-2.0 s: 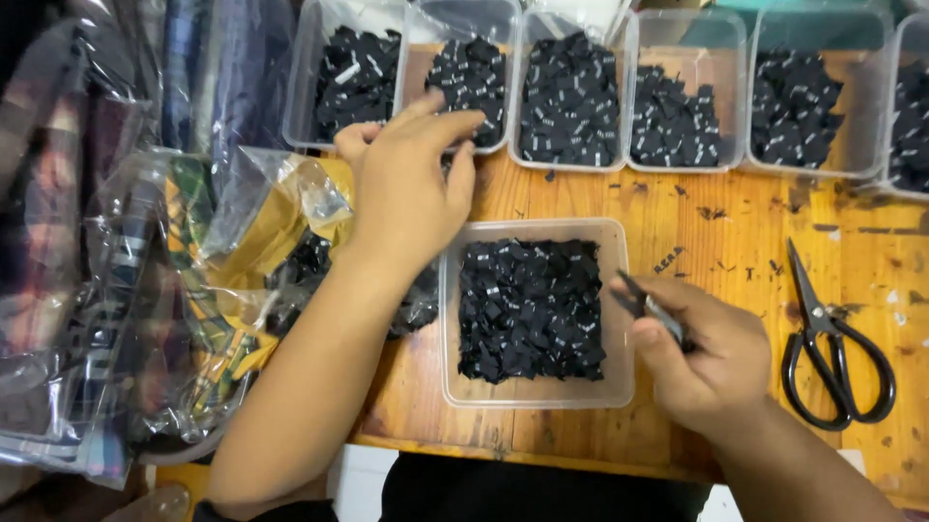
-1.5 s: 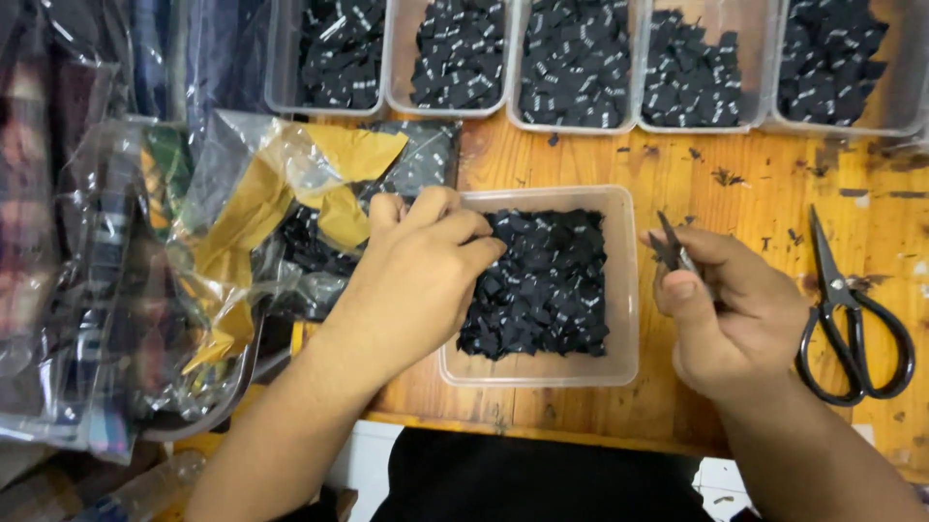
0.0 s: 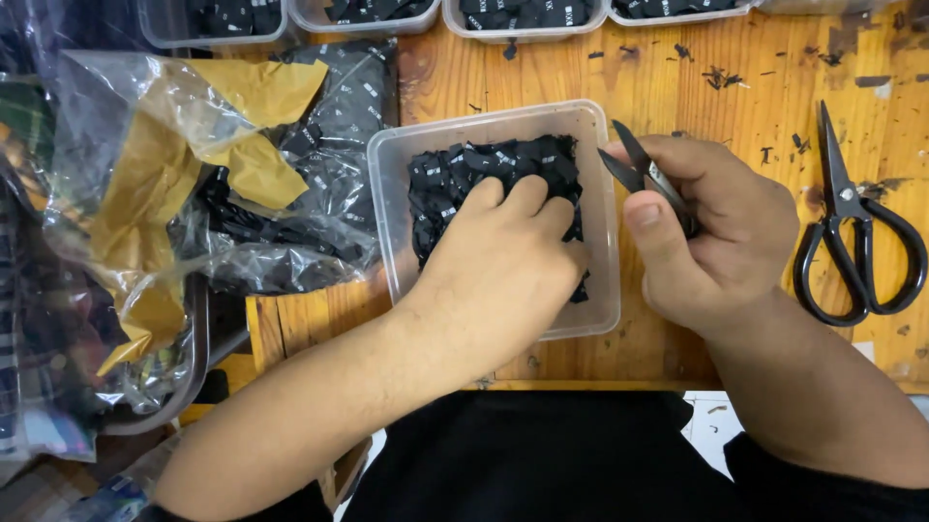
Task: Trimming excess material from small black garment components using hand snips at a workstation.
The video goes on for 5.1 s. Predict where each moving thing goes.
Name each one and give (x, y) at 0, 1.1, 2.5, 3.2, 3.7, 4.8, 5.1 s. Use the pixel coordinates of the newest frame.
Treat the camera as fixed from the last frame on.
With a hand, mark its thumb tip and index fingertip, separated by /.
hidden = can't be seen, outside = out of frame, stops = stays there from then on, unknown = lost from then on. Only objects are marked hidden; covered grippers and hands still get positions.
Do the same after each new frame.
small black thread snips: (653, 178) (660, 176) (662, 179) (662, 184) (630, 210) (665, 194) (630, 210)
left hand: (539, 265)/(547, 274) (464, 240)/(505, 225) (461, 219)/(447, 245) (431, 229)/(438, 253) (497, 212)/(480, 231) (475, 182)/(482, 198) (530, 206)/(548, 184)
right hand: (640, 197)/(625, 149) (643, 190)/(632, 145) (645, 190)/(636, 148) (643, 199)/(636, 152) (597, 238)/(597, 180) (628, 196)/(621, 163) (582, 223)/(583, 183)

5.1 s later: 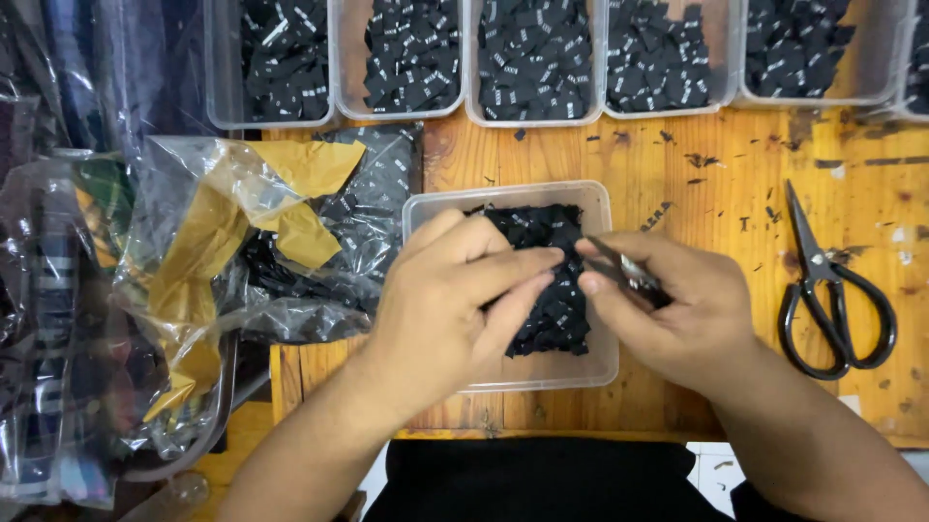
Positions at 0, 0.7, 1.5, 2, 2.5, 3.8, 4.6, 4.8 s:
small black thread snips: (629, 273) (671, 261) (666, 248) (672, 255) (693, 263) (639, 307) (663, 301) (660, 302)
small black fabric size label: (562, 262) (598, 290) (590, 277) (586, 288) (604, 292) (577, 297) (586, 311) (593, 304)
left hand: (544, 270)/(560, 253) (583, 305)/(607, 266) (560, 298)/(579, 246) (574, 302)/(594, 261) (593, 313)/(609, 282) (565, 305)/(583, 266) (590, 336)/(596, 275) (592, 320)/(589, 319)
right hand: (587, 282)/(587, 248) (620, 288)/(607, 286) (627, 274)/(608, 264) (613, 280)/(611, 278) (638, 279)/(635, 292) (595, 315)/(598, 313) (614, 305)/(607, 301) (614, 303)/(610, 293)

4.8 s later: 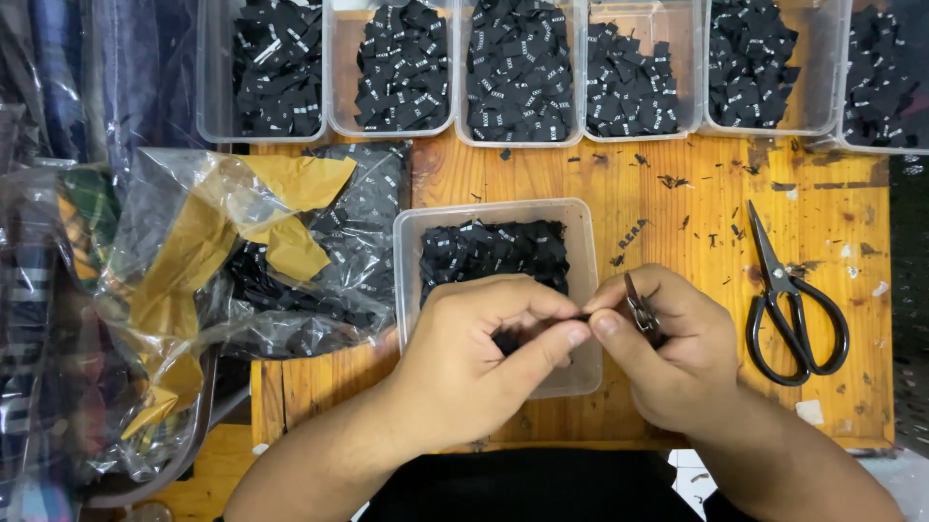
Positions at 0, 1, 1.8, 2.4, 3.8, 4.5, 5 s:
small black thread snips: (643, 315) (586, 314) (585, 318) (586, 320) (627, 304) outside outside
small black fabric size label: (582, 316) (541, 304) (542, 305) (542, 306) (561, 321) (854, 122) hidden
left hand: (583, 331)/(581, 330) (536, 307)/(543, 307) (537, 309)/(540, 311) (538, 312)/(536, 320) (547, 331)/(563, 270) (484, 242)/(498, 228) (461, 215)/(478, 215)
right hand: (601, 316)/(597, 306) (591, 339)/(562, 310) (584, 341)/(557, 315) (584, 342)/(564, 328) (584, 315)/(585, 315) (890, 116)/(886, 138) outside/(923, 114)

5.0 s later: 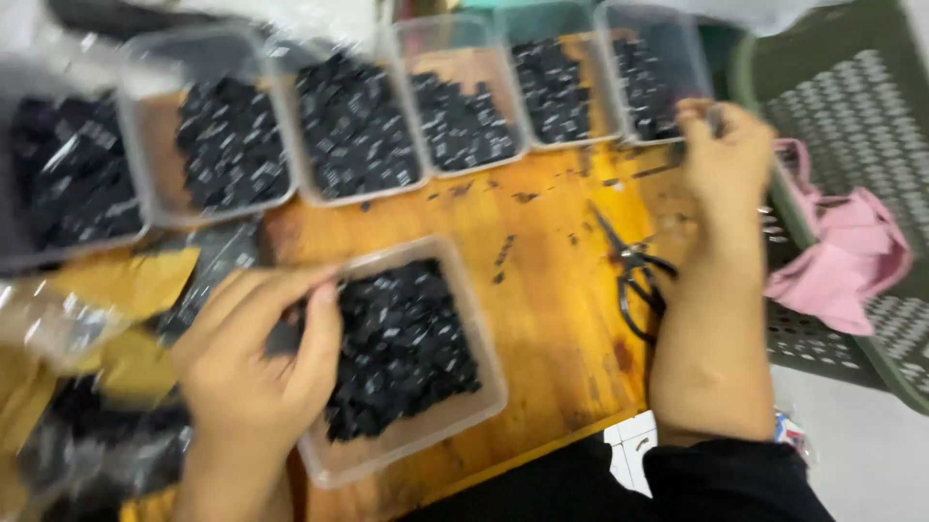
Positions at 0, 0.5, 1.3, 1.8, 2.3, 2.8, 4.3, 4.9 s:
small black thread snips: (714, 116) (577, 210) (383, 367) (430, 261) (447, 248) (449, 250) (408, 299) (409, 303)
small black fabric size label: hidden hidden hidden (375, 337) (381, 326) (377, 327) (330, 313) (338, 318)
left hand: (316, 275)/(335, 270) (214, 291)/(265, 260) (199, 300)/(240, 269) (355, 334)/(356, 315) (364, 334)/(350, 312) (364, 329)/(352, 317) (317, 327)/(323, 310) (334, 331)/(331, 317)
right hand: (686, 113)/(681, 107) (534, 234)/(555, 218) (428, 347)/(411, 350) (399, 329)/(442, 298) (413, 311)/(454, 284) (403, 321)/(452, 289) (410, 323)/(408, 311) (412, 324)/(415, 316)

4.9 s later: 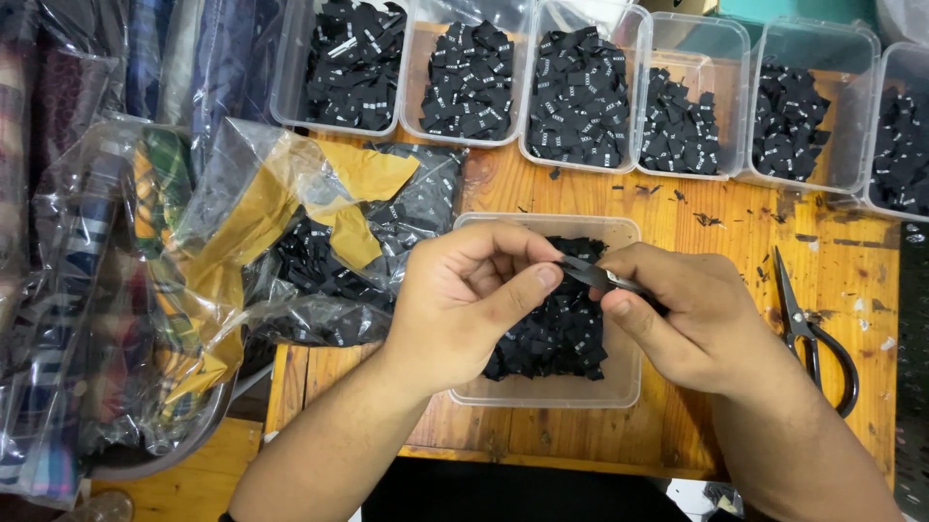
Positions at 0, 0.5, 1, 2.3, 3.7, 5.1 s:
small black thread snips: (607, 278) (605, 281) (606, 280) (632, 277) (632, 258) (595, 291)
small black fabric size label: (563, 264) (563, 266) (564, 267) (579, 281) (574, 280) (561, 272)
left hand: (556, 274)/(555, 261) (554, 274)/(556, 264) (554, 275)/(554, 266) (583, 296)/(595, 234) (570, 285)/(566, 269) (558, 287)/(558, 267)
right hand: (610, 298)/(602, 293) (610, 300)/(606, 299) (611, 298)/(602, 296) (598, 300)/(609, 302) (649, 280)/(608, 291) (598, 314)/(586, 307)

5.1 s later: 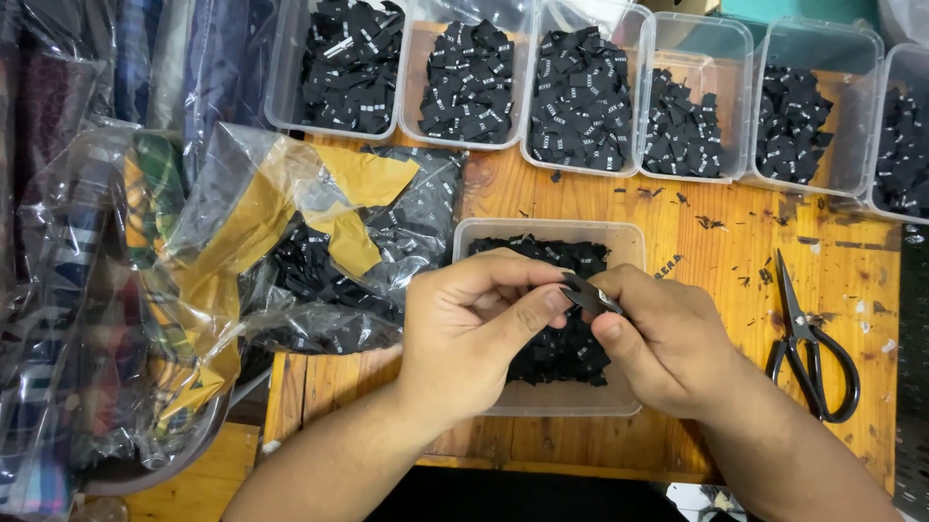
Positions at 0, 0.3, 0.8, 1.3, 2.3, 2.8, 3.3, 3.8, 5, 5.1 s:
small black thread snips: (599, 299) (599, 298) (599, 299) (599, 298) (649, 270) (681, 245) (678, 242) (658, 255) (872, 158) (864, 181)
small black fabric size label: (568, 283) (568, 281) (569, 283) (569, 283) (591, 289) (603, 270) (604, 273) (587, 280) hidden hidden
left hand: (564, 298)/(564, 278) (563, 296)/(565, 279) (563, 300)/(565, 279) (563, 298)/(565, 281) (580, 306)/(585, 265) (556, 294)/(581, 259) (559, 297)/(584, 275) (566, 296)/(580, 275) (511, 225)/(520, 222) (530, 235)/(542, 243)
right hand: (603, 323)/(590, 314) (601, 322)/(587, 313) (602, 323)/(584, 309) (602, 319)/(585, 309) (608, 290)/(603, 284) (635, 266)/(629, 270) (633, 263)/(627, 267) (612, 274)/(610, 277) (801, 156)/(853, 106) (801, 175)/(826, 126)

